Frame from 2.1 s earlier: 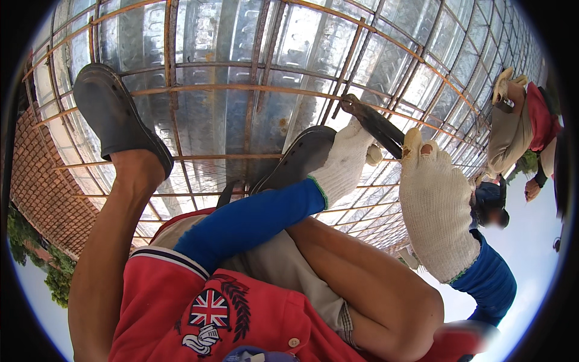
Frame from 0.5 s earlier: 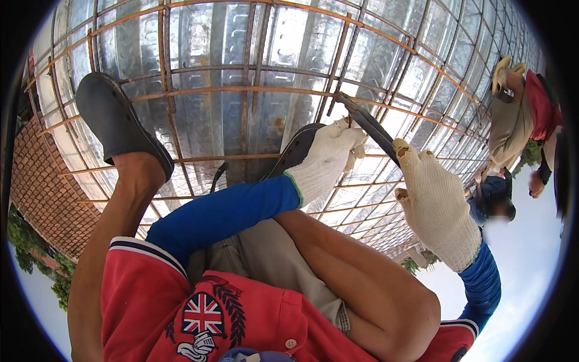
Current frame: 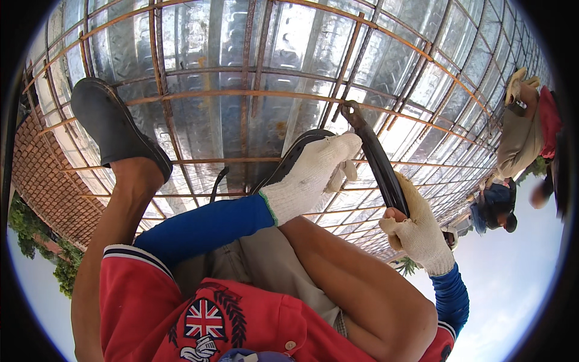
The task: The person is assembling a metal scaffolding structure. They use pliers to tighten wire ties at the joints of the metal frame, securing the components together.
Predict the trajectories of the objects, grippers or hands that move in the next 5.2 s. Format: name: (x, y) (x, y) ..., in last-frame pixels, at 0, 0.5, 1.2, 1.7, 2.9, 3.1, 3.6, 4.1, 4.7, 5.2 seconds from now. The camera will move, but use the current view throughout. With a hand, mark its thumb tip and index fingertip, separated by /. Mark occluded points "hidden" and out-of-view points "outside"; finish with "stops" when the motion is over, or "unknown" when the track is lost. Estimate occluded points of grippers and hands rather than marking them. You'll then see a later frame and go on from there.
black-handled pincer pliers: (373, 148) (365, 152) (365, 153) (362, 154) (362, 156) (366, 156) (362, 154) (363, 156) (365, 158) (370, 144)
left hand: (353, 144)/(357, 154) (372, 133)/(376, 136) (375, 135)/(368, 141) (378, 131)/(371, 143) (377, 127)/(371, 140) (378, 123)/(378, 138) (377, 131)/(369, 140) (377, 128)/(371, 142) (378, 130)/(373, 146) (390, 143)/(391, 151)
right hand: (381, 225)/(386, 182) (375, 230)/(363, 207) (370, 210)/(374, 216) (366, 216)/(387, 185) (370, 213)/(389, 185) (367, 218)/(380, 202) (365, 200)/(372, 201) (363, 211)/(375, 193) (360, 217)/(375, 207) (389, 208)/(408, 167)

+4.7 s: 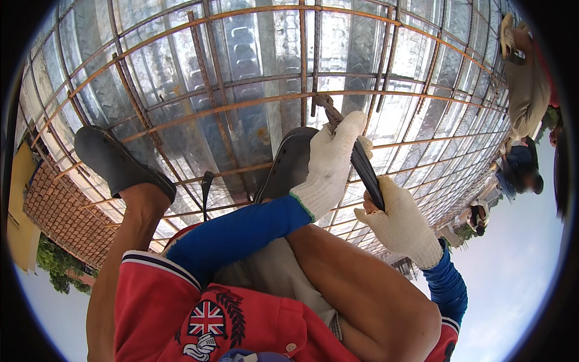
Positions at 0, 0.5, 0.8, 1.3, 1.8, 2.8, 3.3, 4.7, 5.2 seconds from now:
black-handled pincer pliers: (354, 147) (356, 131) (361, 134) (365, 136) (373, 128) (365, 131) (365, 130) (363, 138) (360, 137)
left hand: (359, 115)/(361, 133) (376, 126)/(381, 134) (387, 129)/(384, 140) (355, 131)/(357, 141) (364, 135)/(366, 137) (355, 136)/(360, 135) (363, 115)/(363, 125) stops
right hand: (361, 209)/(377, 196) (392, 195)/(402, 147) (390, 195)/(394, 148) (392, 196)/(384, 158) (414, 182)/(399, 137) (396, 187)/(384, 179) (396, 170)/(402, 144) (384, 166)/(370, 183) (368, 176)/(382, 160)

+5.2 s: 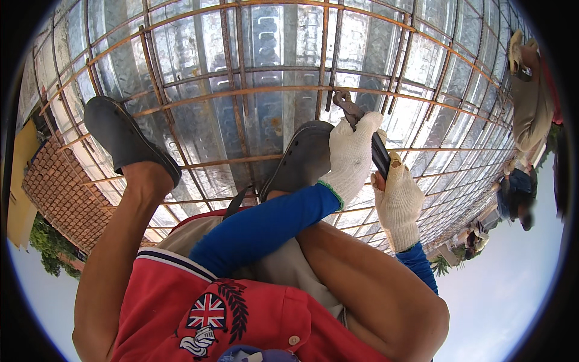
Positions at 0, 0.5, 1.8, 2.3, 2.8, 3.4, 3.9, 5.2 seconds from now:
left hand: (377, 116)/(375, 125) (361, 129)/(360, 138) (368, 128)/(368, 130) (371, 125)/(368, 127) (362, 127)/(357, 140) (366, 101)/(356, 114) (368, 113)/(358, 118) (374, 117)/(369, 129)
right hand: (376, 177)/(391, 161) (377, 178)/(364, 191) (383, 176)/(373, 178) (375, 179)/(391, 161) (371, 190)/(374, 197) (375, 187)/(391, 164) (375, 180)/(379, 191) (378, 180)/(397, 152)

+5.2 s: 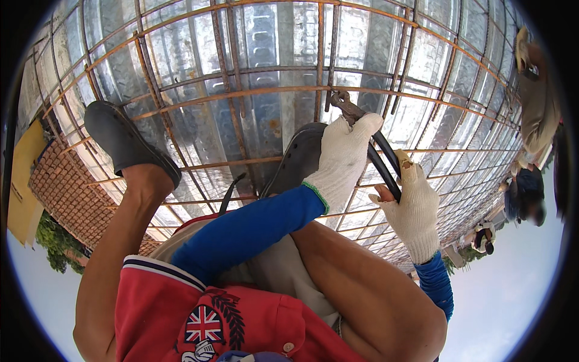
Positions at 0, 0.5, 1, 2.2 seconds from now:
left hand: (376, 118)/(372, 130) (355, 124)/(354, 144) (360, 111)/(358, 117) (366, 108)/(366, 114)
right hand: (380, 184)/(400, 154) (387, 180)/(382, 197) (391, 183)/(406, 159) (393, 183)/(405, 191)

